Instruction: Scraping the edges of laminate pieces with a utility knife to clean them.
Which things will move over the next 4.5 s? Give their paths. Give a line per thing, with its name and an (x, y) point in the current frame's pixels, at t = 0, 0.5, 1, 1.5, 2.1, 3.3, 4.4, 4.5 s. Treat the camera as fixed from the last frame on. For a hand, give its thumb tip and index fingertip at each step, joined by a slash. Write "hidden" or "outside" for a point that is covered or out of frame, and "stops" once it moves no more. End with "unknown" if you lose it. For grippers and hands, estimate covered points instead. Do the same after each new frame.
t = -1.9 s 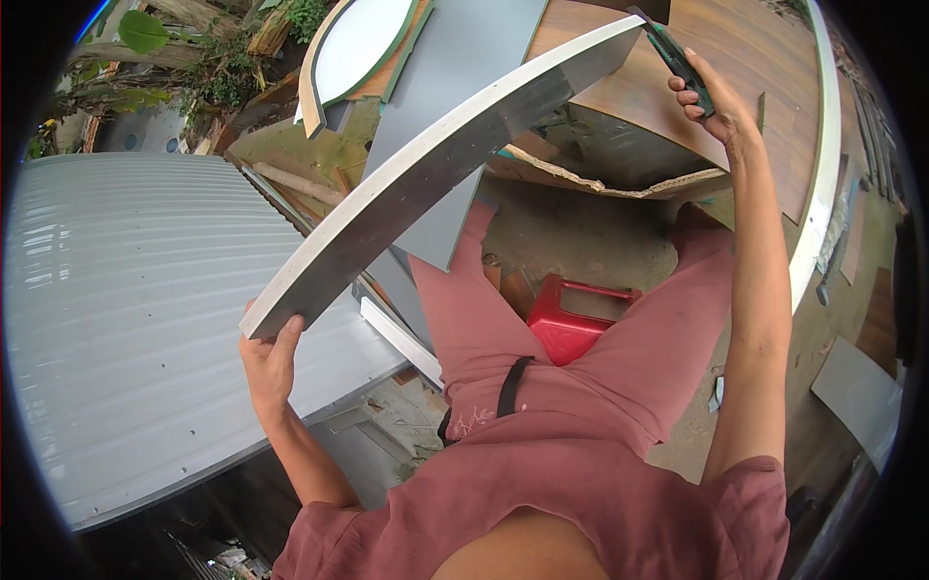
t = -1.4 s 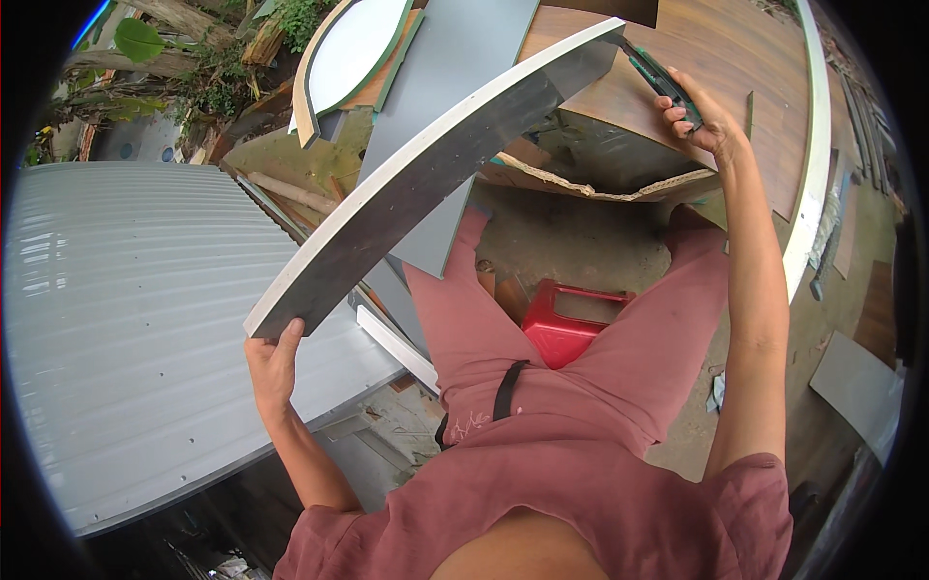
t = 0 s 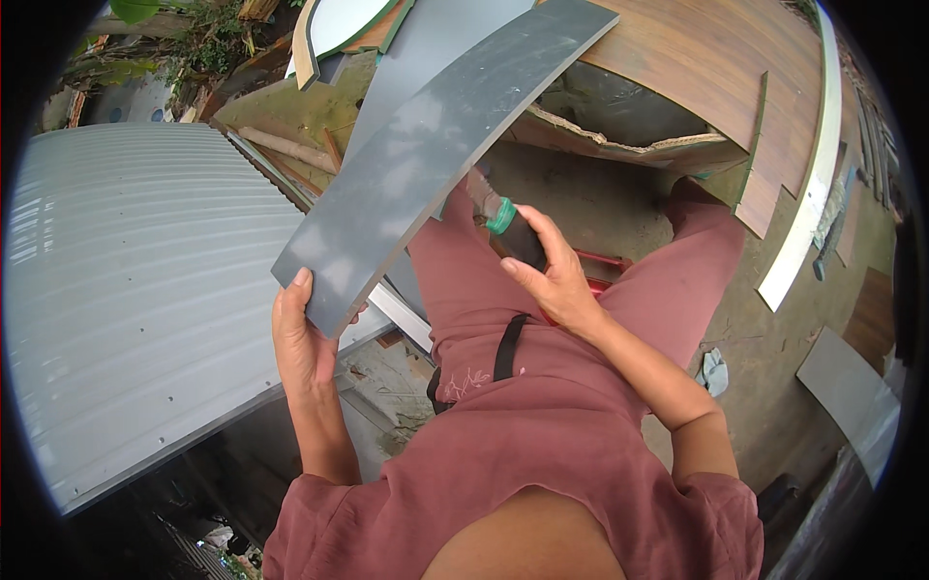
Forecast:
long dark gray laminate board: (428, 152) (444, 152) (443, 134) (447, 123) (398, 127) (378, 290) hidden hidden
green and black utility knife: (507, 223) (498, 180) (592, 52) (604, 41) (583, 37) (651, 104) (649, 208) (647, 205)
left hand: (302, 264)/(321, 253) (316, 281)/(333, 274) (306, 272)/(328, 269) (301, 267)/(318, 267) (243, 280)/(251, 285) (406, 340)/(421, 332) (115, 329)/(206, 69) (113, 332)/(198, 79)
right hand: (505, 266)/(515, 207) (489, 221)/(511, 170) (581, 76)/(585, 73) (598, 57)/(598, 66) (588, 58)/(581, 60) (659, 113)/(645, 122) (659, 160)/(637, 146) (658, 159)/(637, 145)

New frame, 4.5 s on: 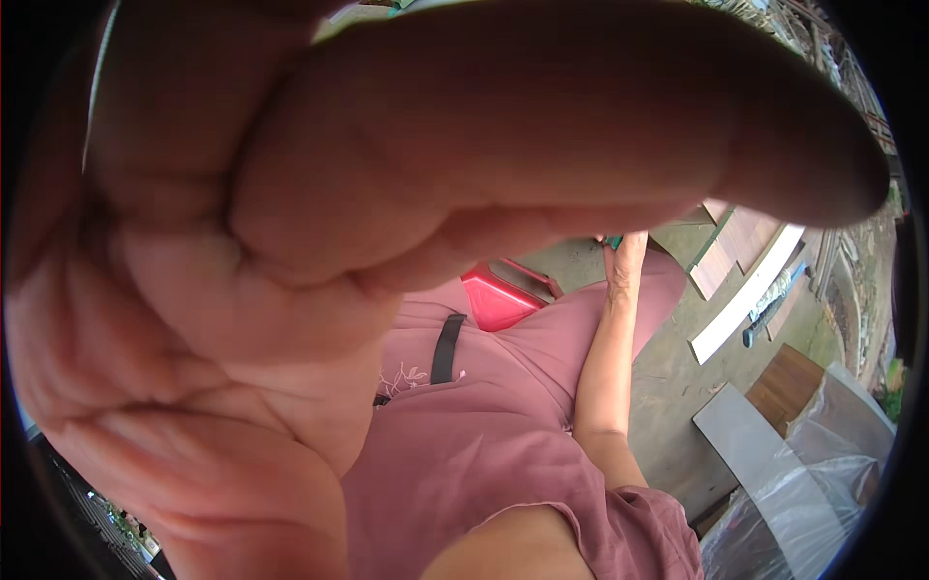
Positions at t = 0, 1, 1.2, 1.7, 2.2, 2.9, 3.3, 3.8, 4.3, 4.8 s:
green and black utility knife: (613, 242) (635, 176) (638, 163) (645, 178) (629, 194) (612, 217) (587, 204) (551, 183) (584, 219) (647, 208)
short wood-grain laminate piece with green edges: (724, 249) (724, 249) (724, 249) (724, 249) (724, 249) (724, 249) (724, 249) (710, 205) (638, 107) (670, 133)
right hand: (640, 206)/(621, 185) (645, 204)/(626, 182) (637, 201)/(619, 180) (638, 206)/(620, 185) (637, 212)/(618, 188) (620, 232)/(602, 207) (598, 234)/(587, 217) (579, 223)/(557, 209) (606, 239)/(578, 215) (640, 253)/(674, 203)

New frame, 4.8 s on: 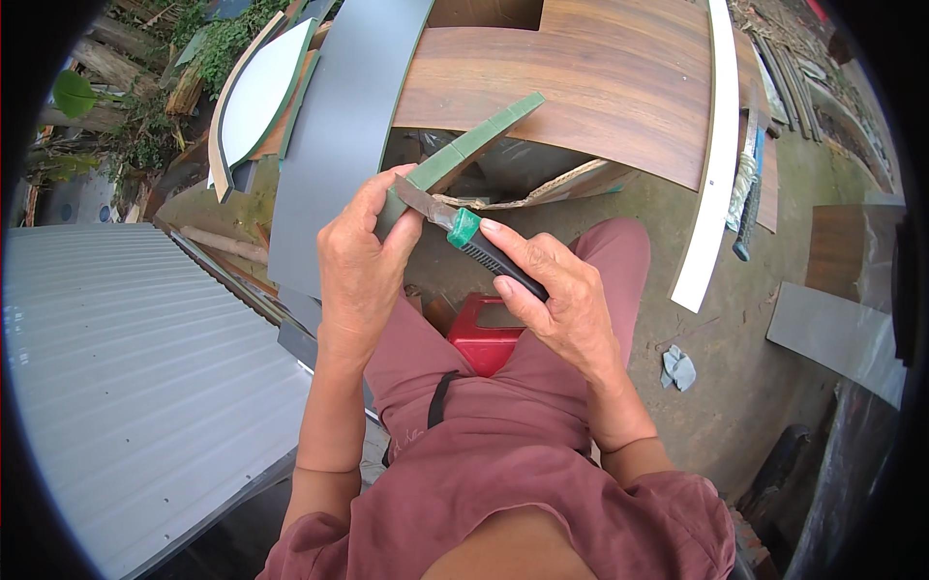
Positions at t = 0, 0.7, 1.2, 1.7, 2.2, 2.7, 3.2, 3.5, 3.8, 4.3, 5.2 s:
green and black utility knife: (476, 239) (498, 197) (524, 153) (514, 145) (546, 134) (533, 138) (499, 172) (430, 278) (414, 252) (426, 221) (436, 171)
short wood-grain laminate piece with green edges: (457, 155) (458, 152) (444, 151) (435, 158) (434, 161) (440, 157) (410, 181) (417, 186) (399, 186) (394, 186) (391, 184)
left hand: (417, 205)/(406, 172) (414, 212)/(404, 177) (389, 208)/(378, 178) (382, 210)/(370, 182) (390, 202)/(375, 172) (385, 203)/(371, 173) (357, 217)/(345, 198) (355, 249)/(376, 241) (344, 253)/(360, 256) (340, 253)/(349, 265) (335, 250)/(346, 259)
right hand: (502, 277)/(494, 217) (521, 228)/(514, 177) (530, 182)/(536, 145) (531, 170)/(536, 141) (553, 154)/(561, 135) (542, 161)/(549, 137) (510, 206)/(521, 167) (450, 303)/(444, 257) (445, 284)/(422, 248) (453, 245)/(441, 207) (466, 187)/(462, 156)

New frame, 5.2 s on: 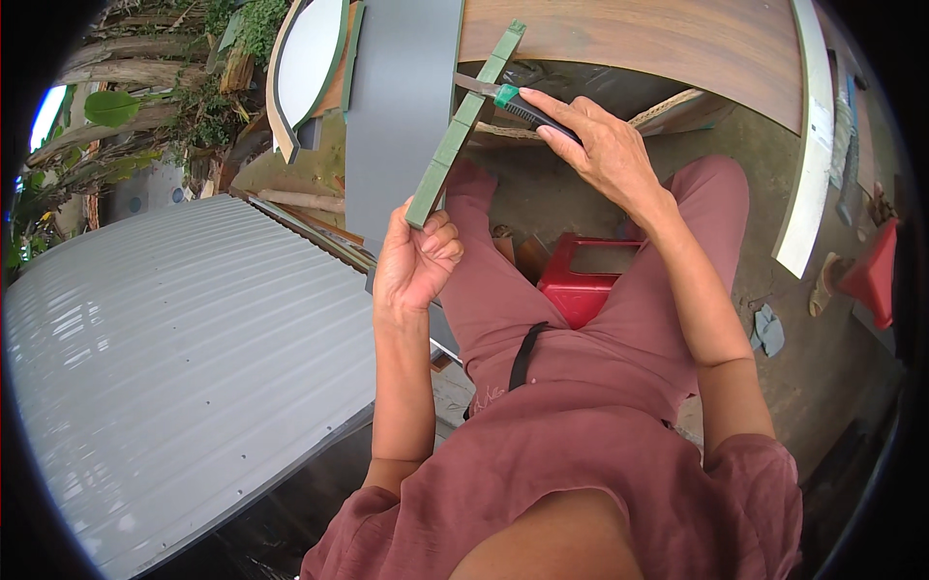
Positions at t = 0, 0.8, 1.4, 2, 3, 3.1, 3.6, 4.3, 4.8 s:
green and black utility knife: (517, 103) (554, 66) (543, 85) (493, 171) (475, 173) (470, 183) (534, 86) (527, 61) (521, 103)
short wood-grain laminate piece with green edges: (464, 119) (466, 116) (456, 107) (447, 120) (444, 116) (444, 116) (448, 114) (446, 115) (442, 142)
left hand: (410, 196)/(423, 205) (408, 192)/(422, 197) (439, 180)/(417, 152) (418, 191)/(424, 187) (415, 201)/(400, 188) (414, 201)/(399, 187) (418, 202)/(403, 189) (416, 203)/(402, 190) (416, 210)/(408, 194)
right hand: (553, 119)/(544, 84) (571, 94)/(568, 62) (558, 111)/(558, 83) (521, 200)/(511, 158) (509, 205)/(490, 162) (511, 203)/(490, 161) (550, 125)/(542, 89) (551, 87)/(546, 56) (545, 135)/(538, 98)

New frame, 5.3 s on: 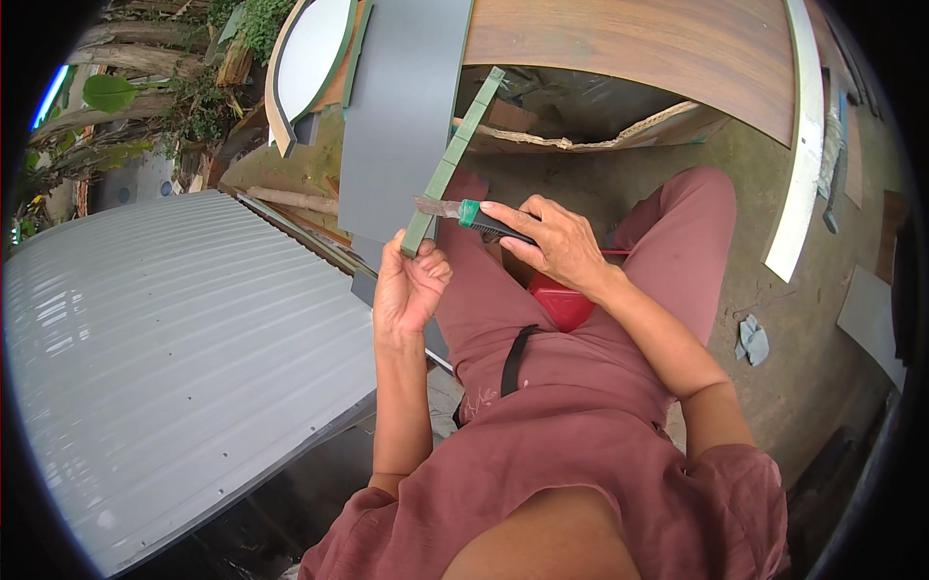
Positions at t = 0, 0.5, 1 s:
green and black utility knife: (479, 217) (527, 141) (560, 153)
short wood-grain laminate piece with green edges: (451, 157) (374, 220) (383, 315)
left hand: (397, 229)/(412, 234) (326, 309)/(337, 313) (375, 349)/(379, 346)
right hand: (506, 247)/(487, 207) (541, 173)/(538, 135) (567, 179)/(568, 145)

